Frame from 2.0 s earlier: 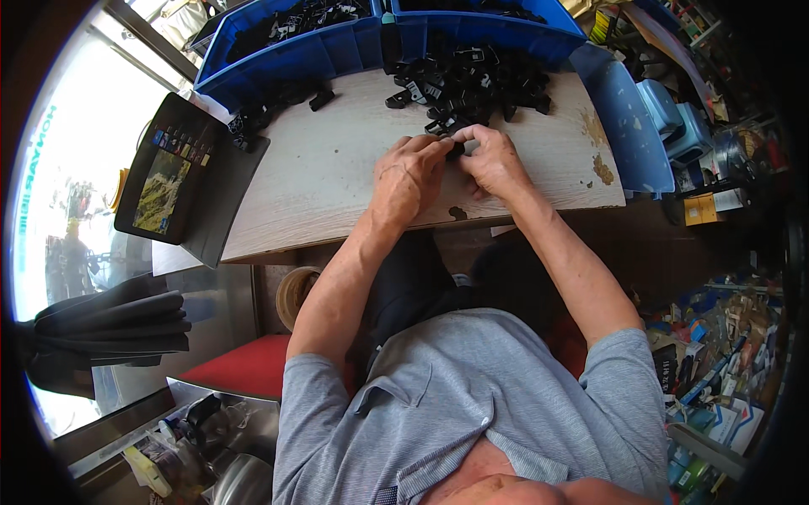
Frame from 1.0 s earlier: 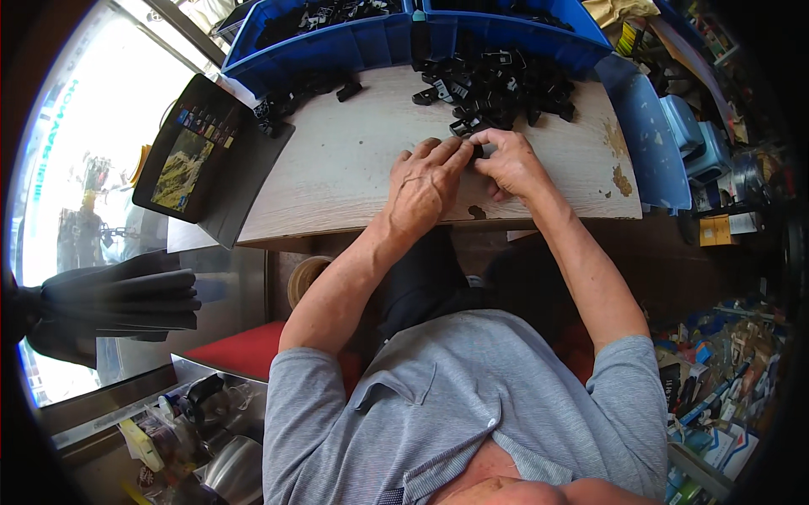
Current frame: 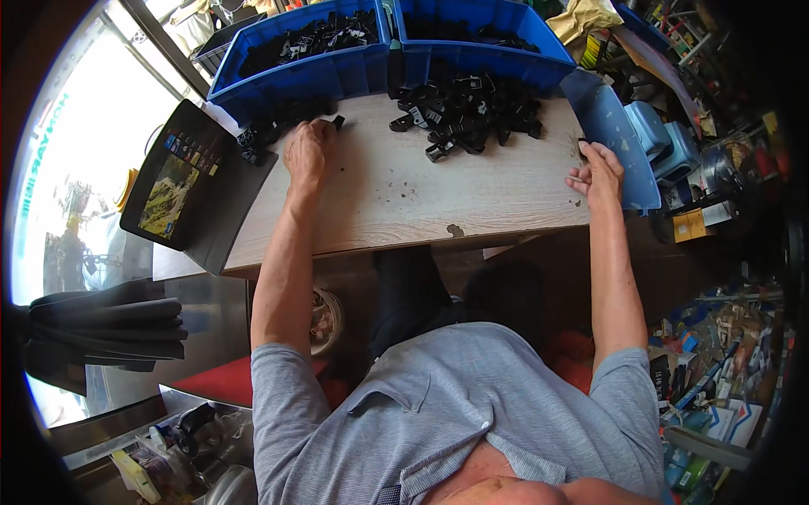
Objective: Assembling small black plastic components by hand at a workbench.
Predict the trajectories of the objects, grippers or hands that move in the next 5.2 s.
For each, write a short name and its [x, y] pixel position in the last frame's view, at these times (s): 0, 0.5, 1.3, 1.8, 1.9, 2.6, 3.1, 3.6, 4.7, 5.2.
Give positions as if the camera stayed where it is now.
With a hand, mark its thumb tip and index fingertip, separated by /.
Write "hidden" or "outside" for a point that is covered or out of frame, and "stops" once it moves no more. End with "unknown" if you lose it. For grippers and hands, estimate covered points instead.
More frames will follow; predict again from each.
small black plastic cap: [336, 122] [359, 136] [375, 143] [433, 161] [437, 162] hidden hidden hidden hidden hidden
black plastic clip: [439, 150] [439, 150] [431, 158] [442, 164] [445, 166] [452, 168] [442, 165] [539, 139] hidden hidden
black plastic clip: hidden hidden hidden hidden hidden hidden hidden hidden [470, 136] [481, 150]
left hand: [327, 127]/[324, 123] [348, 149]/[350, 131] [372, 155]/[370, 137] [420, 164]/[429, 149] [423, 164]/[436, 152] [431, 185]/[448, 163] [330, 123]/[331, 99] [317, 121]/[319, 110] [349, 145]/[349, 127] [347, 144]/[347, 126]
right hand: [576, 143]/[580, 142] [458, 164]/[460, 145] [433, 164]/[435, 160] [440, 176]/[442, 165] [441, 177]/[443, 166] [448, 181]/[445, 167] [442, 177]/[449, 166] [539, 148]/[542, 148] [455, 134]/[466, 137] [486, 137]/[486, 143]

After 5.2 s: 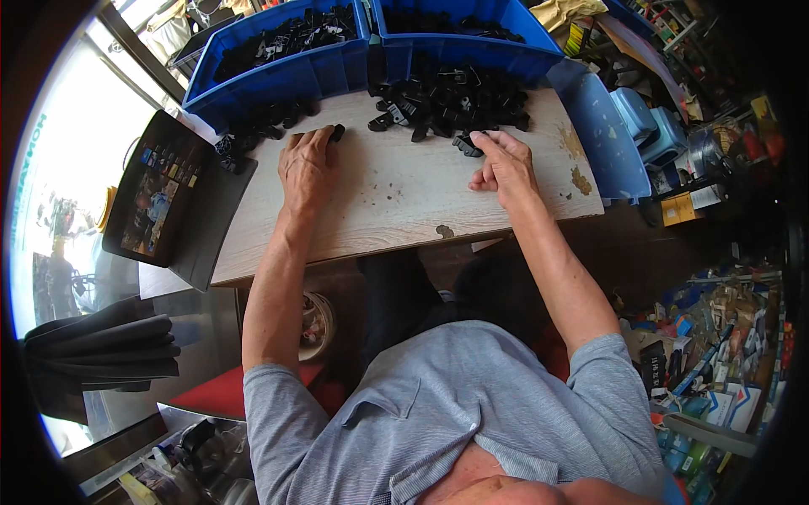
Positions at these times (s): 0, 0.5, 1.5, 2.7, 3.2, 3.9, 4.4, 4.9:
small black plastic cap: [336, 133] [329, 139] [338, 133] [341, 140] [436, 169] hidden hidden hidden
black plastic clip: [469, 146] [452, 157] [462, 153] [450, 160] [445, 177] [458, 179] [459, 167] [571, 132]
left hand: [330, 145]/[329, 127] [452, 167]/[445, 139] [336, 146]/[329, 130] [339, 149]/[336, 132] [419, 176]/[425, 158] [433, 202]/[452, 170] [287, 136]/[294, 113] [321, 152]/[321, 135]
right hand: [473, 133]/[473, 139] [453, 144]/[453, 149] [464, 155]/[476, 149] [449, 173]/[459, 168] [444, 188]/[446, 176] [451, 190]/[446, 179] [458, 177]/[464, 168] [559, 133]/[560, 136]

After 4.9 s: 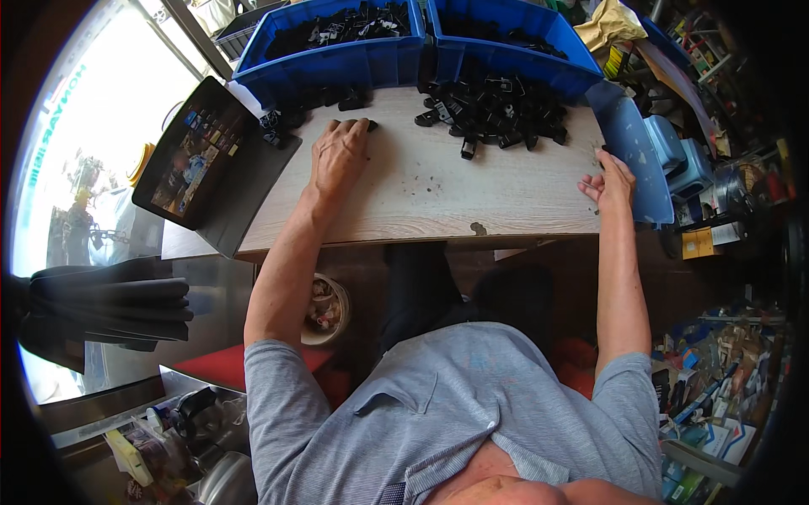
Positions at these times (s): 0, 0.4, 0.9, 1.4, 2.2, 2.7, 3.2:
black plastic clip with metal insert: [468, 148] [468, 148] [467, 142] [461, 156] [474, 163] [519, 153] hidden
small black plastic cap: [370, 125] [358, 120] [355, 124] [420, 140] hidden hidden hidden
small black plastic cap: [353, 102] [353, 102] [353, 102] [353, 102] [353, 102] [355, 101] [372, 112]
left hand: [364, 139]/[366, 123] [356, 126]/[351, 122] [352, 127]/[346, 121] [410, 151]/[414, 133] [451, 177]/[471, 155] [349, 111]/[350, 93] [366, 113]/[362, 108]
right hand: [592, 149]/[594, 153] [502, 149]/[509, 155] [454, 149]/[472, 153] [460, 166]/[465, 156] [468, 175]/[463, 163] [520, 160]/[524, 154] [525, 146]/[529, 140]

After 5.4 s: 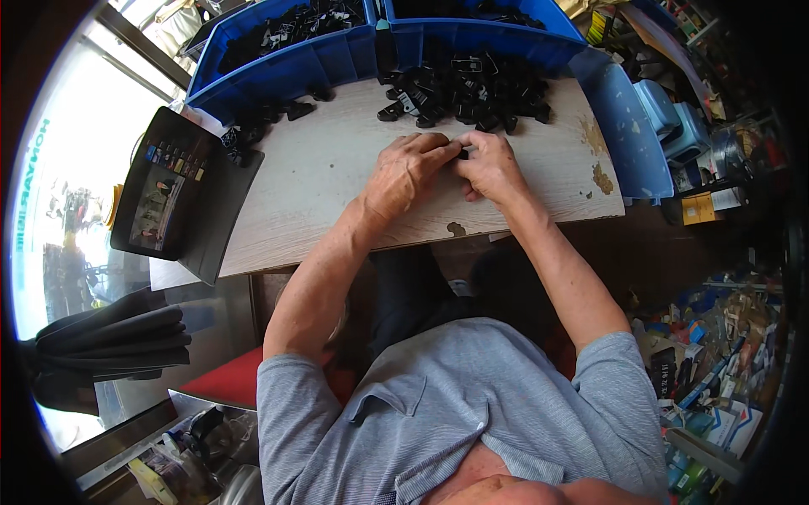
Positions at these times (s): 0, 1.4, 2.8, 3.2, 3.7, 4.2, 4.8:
small black plastic cap: hidden hidden [318, 139] [319, 142] [322, 148] [318, 146] [468, 158]
black plastic clip with metal insert: hidden hidden hidden [513, 118] [518, 130] [521, 137] [484, 164]
left hand: [439, 166]/[459, 143] [352, 147]/[353, 115] [316, 157]/[323, 137] [310, 146]/[303, 140] [320, 160]/[314, 150] [315, 156]/[313, 140] [453, 167]/[460, 149]
right hand: [454, 165]/[451, 150] [457, 161]/[460, 147] [519, 120]/[524, 124] [507, 120]/[512, 119] [522, 133]/[522, 136] [520, 138]/[525, 132] [485, 176]/[485, 161]

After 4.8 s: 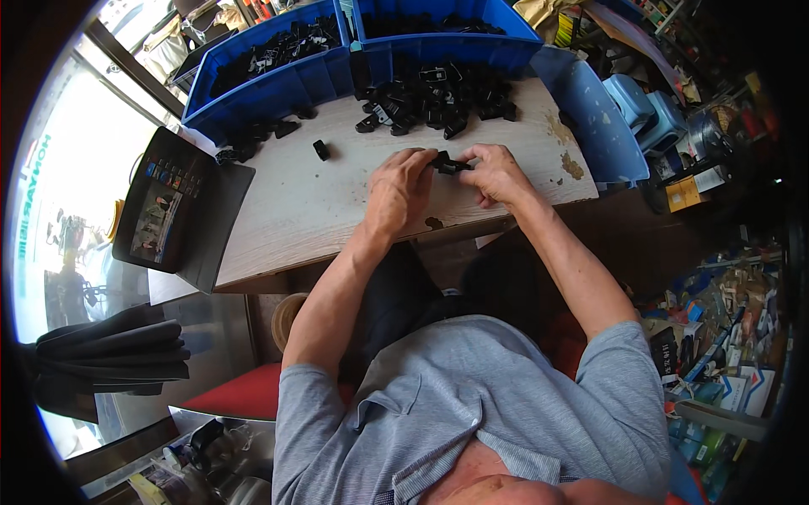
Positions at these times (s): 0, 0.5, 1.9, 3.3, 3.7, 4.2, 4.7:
black plastic clip with metal insert: [458, 165] [473, 163] [528, 121] hidden hidden hidden hidden
small black plastic cap: [321, 150] [321, 150] [330, 152] [351, 145] [355, 143] [441, 149] hidden
black plastic clip with metal insert: hidden hidden hidden [510, 113] [514, 120] [453, 158] [454, 164]
left hand: [428, 169]/[433, 152] [450, 171]/[470, 154] [314, 164]/[325, 140] [346, 153]/[344, 143] [353, 153]/[350, 139] [431, 156]/[432, 143] [433, 182]/[448, 158]
right hand: [459, 176]/[459, 163] [465, 175]/[461, 164] [529, 128]/[532, 129] [506, 116]/[514, 117] [516, 126]/[520, 133] [443, 166]/[445, 162] [446, 179]/[440, 166]

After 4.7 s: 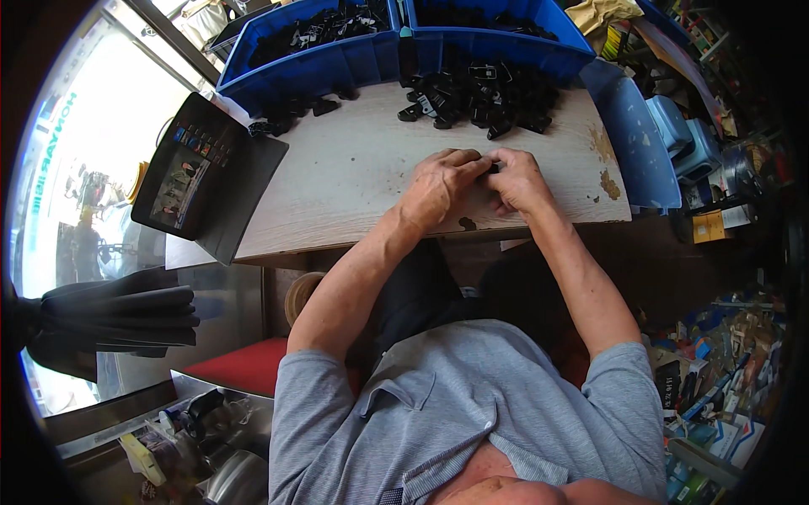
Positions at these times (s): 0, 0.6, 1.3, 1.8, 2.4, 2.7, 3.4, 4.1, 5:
black plastic clip with metal insert: [494, 165] [494, 165] [493, 165] [490, 164] [493, 159] [573, 132] hidden hidden hidden
small black plastic cap: [325, 107] [325, 107] [325, 107] [325, 107] [334, 105] [343, 111] [347, 111] [361, 119] [506, 168]
black plastic clip: [535, 124] [535, 124] [535, 124] [535, 124] [535, 124] [535, 124] [528, 123] [530, 137] [514, 170]
left hand: [471, 181]/[488, 159] [470, 187]/[488, 159] [469, 206]/[486, 162] [463, 183]/[478, 152] [332, 114]/[337, 101] [334, 120]/[341, 107] [346, 117]/[343, 108] [350, 129]/[353, 113] [484, 179]/[503, 165]
right hand: [483, 179]/[479, 165] [487, 178]/[478, 161] [485, 178]/[476, 163] [479, 172]/[476, 158] [489, 167]/[494, 162] [567, 139]/[570, 141] [530, 127]/[536, 123] [527, 146]/[535, 140] [504, 184]/[500, 169]

